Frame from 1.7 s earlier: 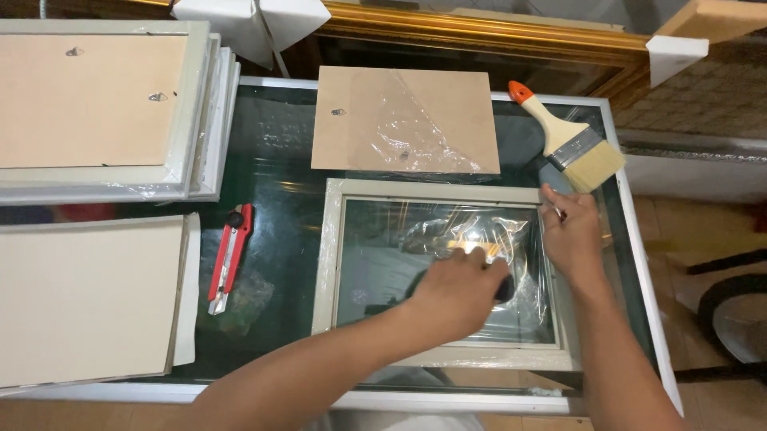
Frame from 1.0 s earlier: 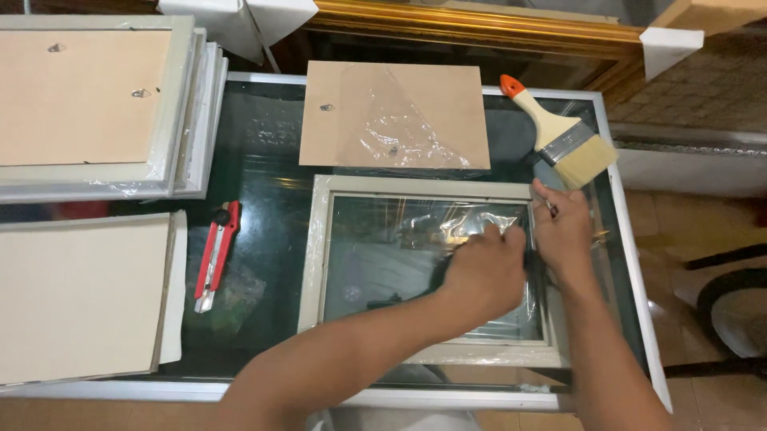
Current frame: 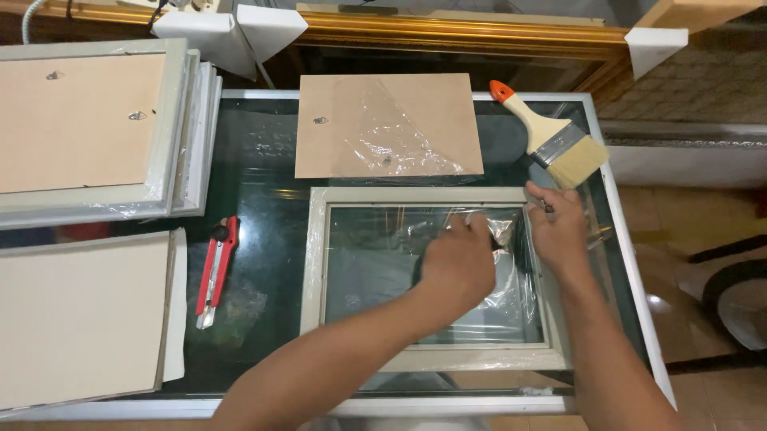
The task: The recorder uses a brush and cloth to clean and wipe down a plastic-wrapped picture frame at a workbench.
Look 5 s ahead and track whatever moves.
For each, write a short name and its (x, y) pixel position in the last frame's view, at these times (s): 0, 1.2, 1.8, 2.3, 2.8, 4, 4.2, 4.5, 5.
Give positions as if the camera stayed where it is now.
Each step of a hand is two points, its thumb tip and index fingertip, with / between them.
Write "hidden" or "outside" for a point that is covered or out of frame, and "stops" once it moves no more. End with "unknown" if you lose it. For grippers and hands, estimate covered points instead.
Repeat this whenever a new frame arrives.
dark navy cloth: (491, 241) (511, 221) (341, 219) (513, 220) (540, 277) (522, 287) (424, 256) (400, 245) (448, 308)
left hand: (479, 252)/(469, 236) (494, 225)/(484, 211) (346, 231)/(321, 221) (495, 227)/(487, 214) (522, 283)/(525, 262) (513, 279)/(526, 269) (411, 269)/(413, 244) (392, 254)/(380, 238) (461, 250)/(452, 235)

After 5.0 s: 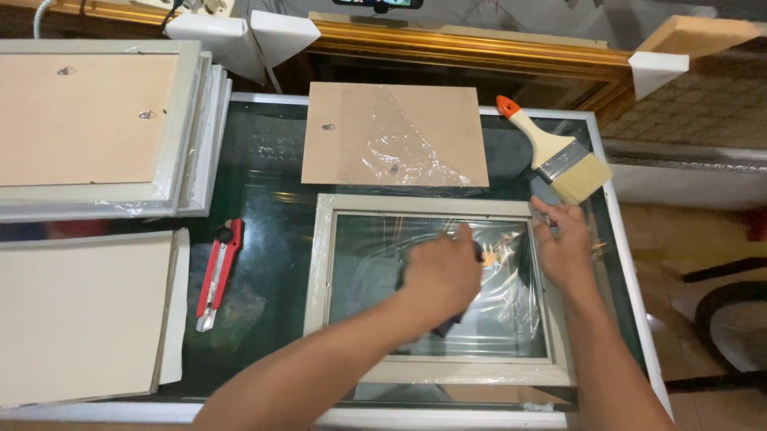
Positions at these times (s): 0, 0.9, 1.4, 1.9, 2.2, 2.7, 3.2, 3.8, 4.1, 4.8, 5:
dark navy cloth: (451, 318) (493, 291) (386, 291) (453, 302) (496, 289) (369, 283) (498, 280) (374, 312) (502, 328) (383, 280) (490, 296)
left hand: (466, 260)/(457, 245) (512, 231)/(503, 221) (403, 246)/(390, 222) (468, 242)/(463, 232) (517, 234)/(512, 223) (385, 233)/(368, 222) (513, 229)/(505, 221) (385, 268)/(370, 251) (529, 271)/(522, 259) (380, 288)/(367, 270) (476, 298)/(473, 286)

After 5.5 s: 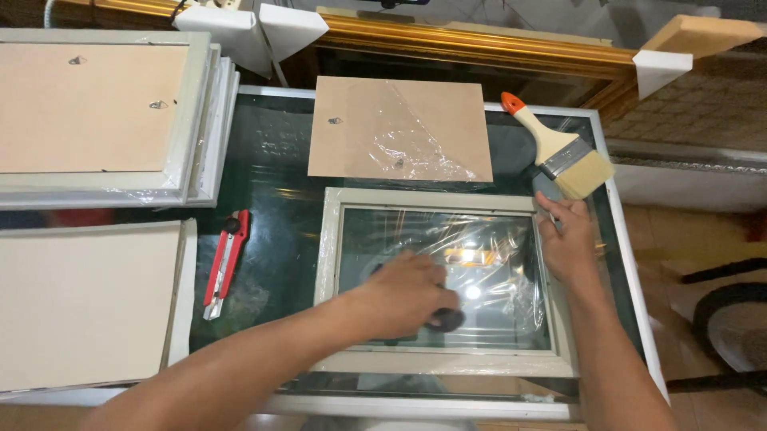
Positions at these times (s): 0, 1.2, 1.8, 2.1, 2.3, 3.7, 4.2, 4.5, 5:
dark navy cloth: (445, 318) (373, 313) (536, 308) (379, 303) (399, 300) (514, 253) (413, 223) (524, 225) (550, 229)
left hand: (434, 322)/(448, 307) (358, 305)/(375, 318) (538, 301)/(541, 301) (365, 299)/(390, 304) (390, 293)/(407, 300) (501, 249)/(518, 247) (404, 239)/(398, 220) (502, 232)/(497, 220) (529, 234)/(524, 220)

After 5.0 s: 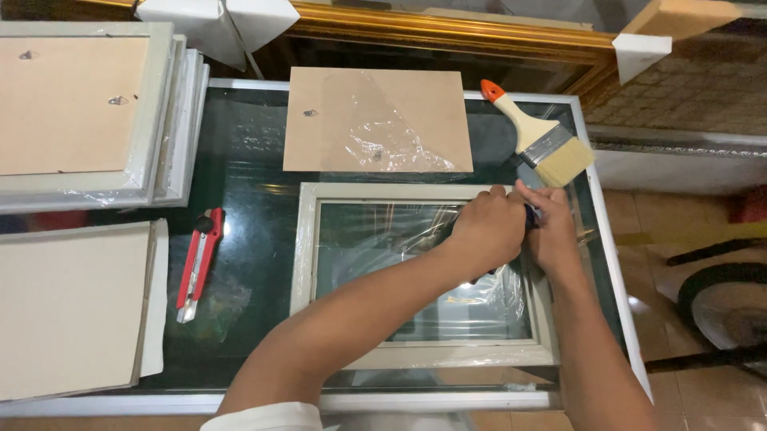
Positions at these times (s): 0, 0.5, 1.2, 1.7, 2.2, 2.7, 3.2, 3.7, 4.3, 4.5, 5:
dark navy cloth: (530, 218) (519, 317) (485, 220) (408, 213) (480, 218) (324, 216) (330, 318) (376, 214) (351, 224) (349, 229) (408, 239)
left hand: (509, 223)/(505, 209) (509, 327)/(510, 320) (434, 237)/(457, 216) (321, 179)/(321, 184) stops
right hand: (516, 206)/(519, 178) (524, 208)/(519, 185) (471, 237)/(479, 210) (405, 233)/(419, 220) (486, 234)/(494, 218) (332, 230)/(333, 205) (346, 331)/(327, 307) (384, 222)/(378, 200) (352, 242)/(355, 216) (351, 246)/(352, 221) (404, 254)/(420, 235)

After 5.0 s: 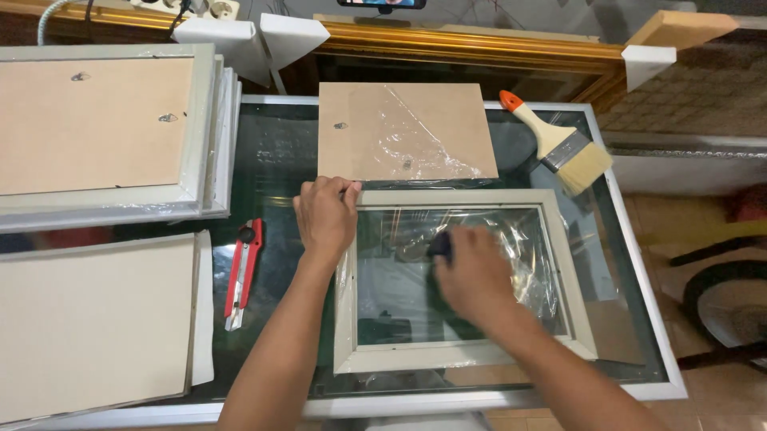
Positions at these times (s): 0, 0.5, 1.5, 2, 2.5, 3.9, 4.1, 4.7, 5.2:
dark navy cloth: (441, 245) (521, 268) (502, 309) (479, 274) (366, 257) (450, 226) (364, 217) (534, 255) (424, 256)
right hand: (439, 260)/(452, 241) (527, 281)/(534, 257) (522, 328)/(493, 304) (487, 291)/(481, 262) (369, 272)/(373, 244) (452, 239)/(462, 220) (367, 231)/(368, 209) (532, 265)/(547, 245) (426, 276)/(431, 245)

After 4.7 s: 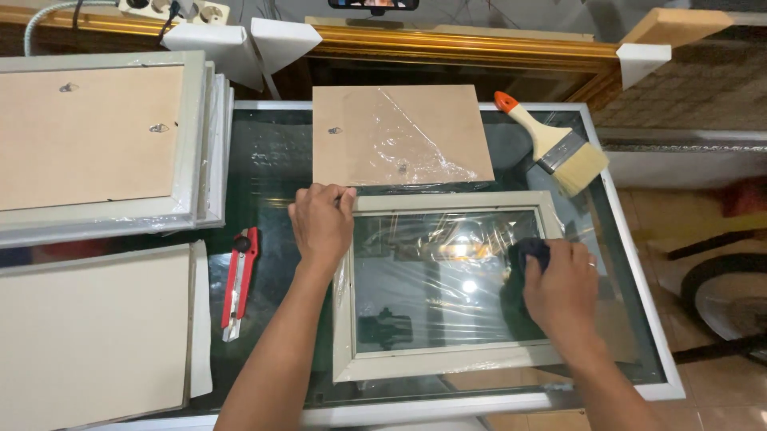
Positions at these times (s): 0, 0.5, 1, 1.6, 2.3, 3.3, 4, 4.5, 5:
dark navy cloth: (533, 254) (424, 258) (398, 272) (513, 299) (541, 305) (463, 228) (510, 309) (474, 293) (369, 256)
right hand: (531, 264)/(546, 244) (426, 277)/(430, 246) (404, 290)/(403, 259) (530, 319)/(505, 292) (562, 322)/(532, 299) (471, 241)/(463, 224) (524, 326)/(501, 302) (487, 306)/(475, 280) (371, 272)/(367, 244)

